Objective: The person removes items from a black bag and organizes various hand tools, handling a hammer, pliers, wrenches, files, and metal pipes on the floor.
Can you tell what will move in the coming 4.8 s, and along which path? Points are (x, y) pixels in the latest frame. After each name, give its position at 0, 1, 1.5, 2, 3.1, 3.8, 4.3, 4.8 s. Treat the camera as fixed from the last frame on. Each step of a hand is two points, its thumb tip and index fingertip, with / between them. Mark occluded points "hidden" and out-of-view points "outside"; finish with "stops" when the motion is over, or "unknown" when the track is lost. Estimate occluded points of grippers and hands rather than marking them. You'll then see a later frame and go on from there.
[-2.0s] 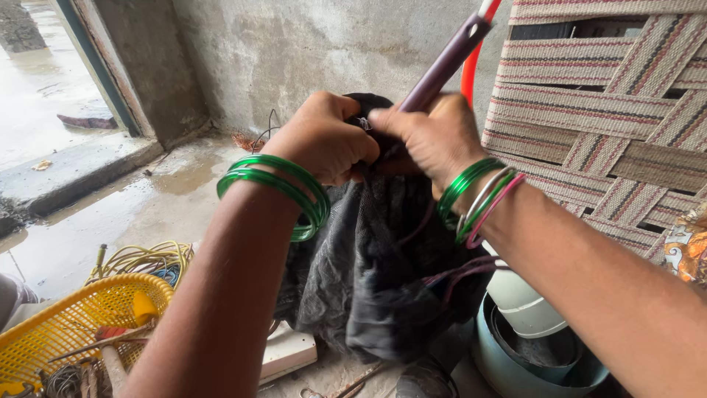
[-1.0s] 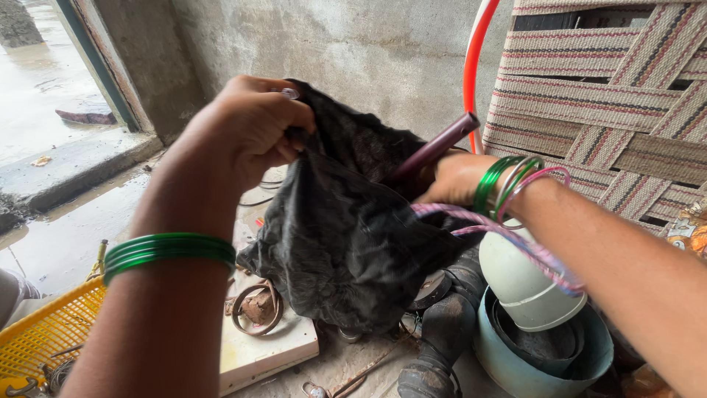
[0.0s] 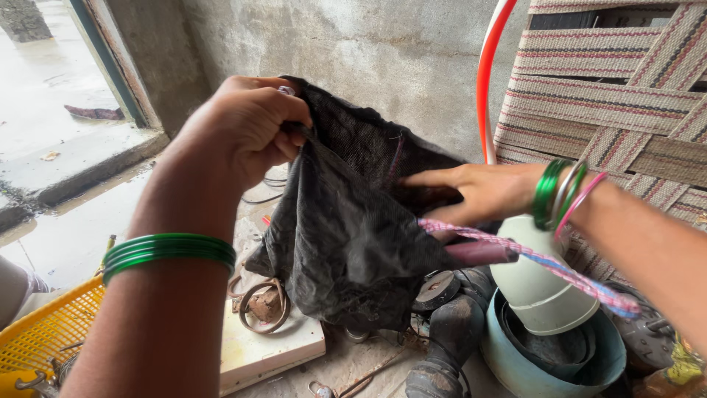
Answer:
black woven bag: (348, 221) (361, 230) (404, 266) (391, 273) (380, 248) (385, 195) (419, 228) (436, 225)
purple tube handle: (477, 254) (442, 163) (420, 105) (385, 110) (320, 101) (320, 90) (411, 97) (481, 90)
left hand: (308, 115)/(300, 107) (337, 119)/(329, 115) (400, 158)/(403, 142) (386, 158)/(383, 139) (336, 143)/(328, 128) (344, 134)/(318, 126) (428, 145)/(391, 134) (430, 142)/(435, 127)
right hand: (439, 230)/(414, 180) (471, 267)/(416, 215) (406, 124)/(402, 120) (393, 140)/(385, 124) (478, 262)/(439, 230) (456, 116)/(432, 104) (440, 128)/(413, 118) (451, 101)/(456, 111)

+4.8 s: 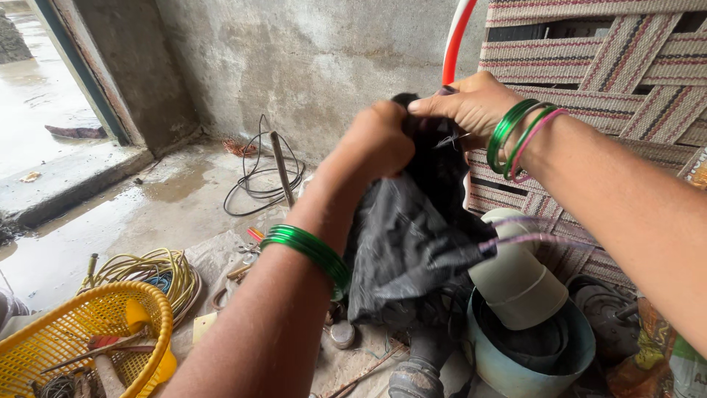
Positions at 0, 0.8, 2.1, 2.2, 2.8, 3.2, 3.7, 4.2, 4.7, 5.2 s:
black woven bag: (409, 227) (375, 205) (401, 248) (405, 249) (399, 254) (415, 259) (404, 261) (431, 276) (398, 262) (398, 262)
purple tube handle: (444, 97) (464, 109) hidden hidden hidden hidden hidden hidden hidden (530, 243)
left hand: (400, 147)/(405, 133) (324, 113)/(325, 83) (404, 188)/(395, 174) (404, 184)/(394, 169) (422, 181)/(415, 155) (432, 190)/(426, 162) (413, 179)/(408, 162) (446, 195)/(438, 166) (502, 184)/(486, 165) (633, 278)/(624, 248)
right hand: (416, 108)/(423, 117) (447, 110)/(461, 117) (475, 203)/(460, 188) (488, 213)/(462, 202) (462, 250)/(434, 217) (457, 262)/(428, 240) (454, 269)/(404, 239) (471, 249)/(450, 237) (485, 249)/(480, 221) (625, 328)/(606, 288)

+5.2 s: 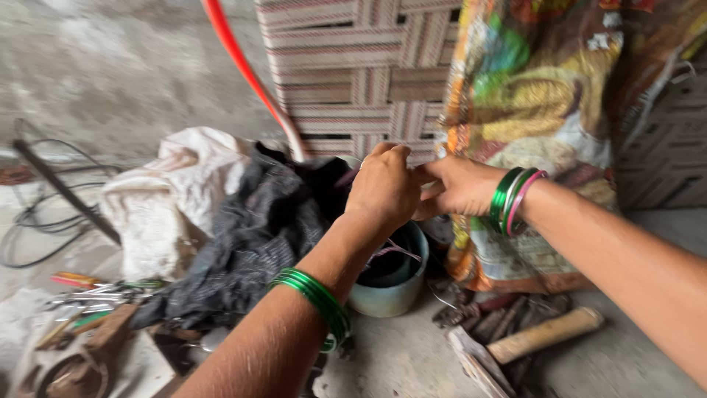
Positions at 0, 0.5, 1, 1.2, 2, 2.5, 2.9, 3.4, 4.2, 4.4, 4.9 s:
black woven bag: (260, 238) (260, 238) (260, 238) (260, 238) (260, 238) (260, 238) (260, 238) (260, 238) (260, 238) (260, 238) (238, 242)
wooden-handled hammer: (525, 343) (525, 343) (525, 343) (525, 343) (525, 343) (507, 325) (505, 290) (494, 263) (468, 273) (475, 251) (445, 186)
left hand: (416, 175)/(406, 154) (462, 231)/(447, 219) (462, 260)/(445, 243) (462, 273)/(445, 248) (467, 315)/(445, 285) (481, 337)/(447, 305) (486, 360)/(462, 330) (460, 316)/(412, 293) (425, 289)/(402, 286) (432, 255)/(403, 243) (337, 195)/(312, 173)
right hand: (417, 217)/(404, 191) (462, 255)/(456, 235) (459, 296)/(457, 281) (475, 322)/(456, 291) (493, 356)/(465, 321) (497, 363)/(482, 345) (482, 341)/(480, 334) (480, 315)/(466, 305) (494, 296)/(481, 280) (499, 277)/(494, 260) (443, 226)/(453, 220)

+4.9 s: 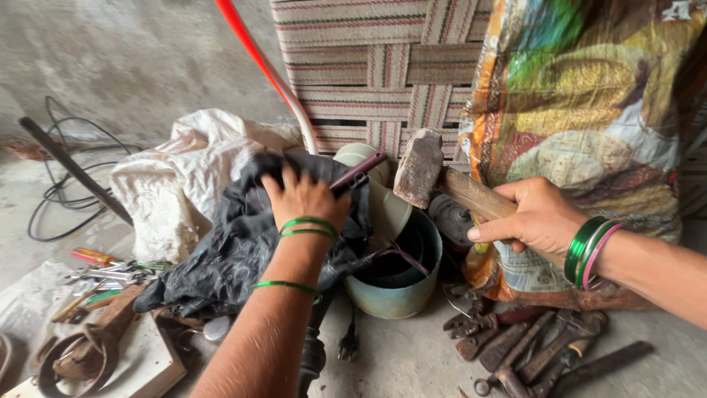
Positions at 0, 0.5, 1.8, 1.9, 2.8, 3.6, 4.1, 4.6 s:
black woven bag: (254, 238) (299, 240) (264, 232) (261, 231) (264, 243) (276, 234) (253, 200) (231, 211)
wooden-handled hammer: (470, 193) (433, 174) (384, 158) (386, 163) (356, 210) hidden hidden hidden
left hand: (351, 195)/(325, 170) (295, 168)/(289, 169) (223, 160)/(238, 138) (221, 151)/(229, 129) (264, 182)/(268, 108) (269, 164)/(306, 76) (207, 103)/(223, 45) (153, 92)/(164, 48)
right hand: (469, 234)/(481, 227) (435, 216)/(450, 208) (363, 163)/(378, 188) (368, 173)/(384, 193) (324, 217)/(347, 230) (265, 171)/(274, 185) (237, 167)/(239, 182) (220, 154)/(217, 168)

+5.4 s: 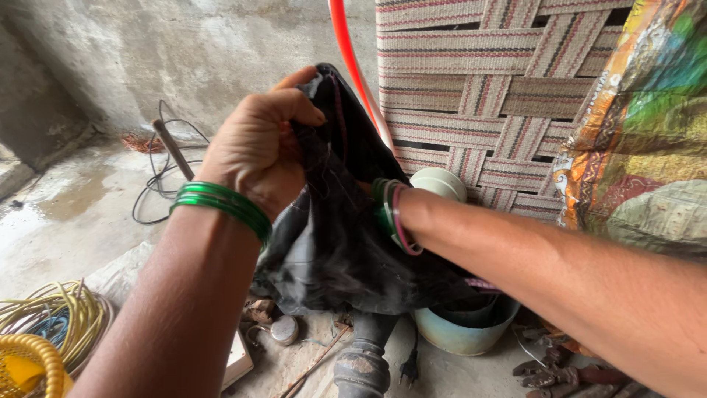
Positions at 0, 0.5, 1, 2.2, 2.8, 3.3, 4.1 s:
black woven bag: (337, 232) (351, 222) (347, 224) (340, 260) (342, 246) stops
left hand: (317, 114)/(321, 70) (340, 101)/(350, 62) (321, 95)/(327, 63) (331, 143)/(337, 82) (326, 148)/(329, 98) (328, 147)/(330, 101) (336, 159)/(342, 109)
right hand: (338, 204)/(334, 213) (365, 243)/(365, 247) (363, 208)/(362, 208) (350, 203)/(341, 217) (341, 186)/(336, 194) (351, 190)/(348, 193) (411, 267)/(374, 241)

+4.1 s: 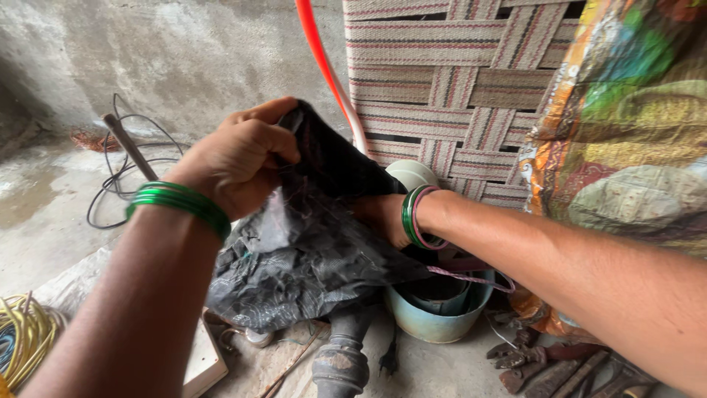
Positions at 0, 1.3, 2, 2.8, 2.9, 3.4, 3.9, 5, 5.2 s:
black woven bag: (309, 238) (326, 238) (302, 241) (317, 225) stops
left hand: (295, 150)/(300, 100) (312, 197)/(305, 141) (413, 211)/(406, 171) (452, 297)/(444, 247) (453, 299)/(445, 245) (478, 331)/(486, 311) (506, 384)/(485, 328) (490, 353)/(484, 334) (488, 348)/(486, 337)
right hand: (378, 258)/(341, 234) (416, 260)/(373, 218) (434, 236)/(421, 222) (492, 306)/(485, 294) (504, 324)/(490, 305) (529, 345)/(491, 300) (537, 383)/(490, 315) (529, 384)/(499, 326) (532, 378)/(505, 329)

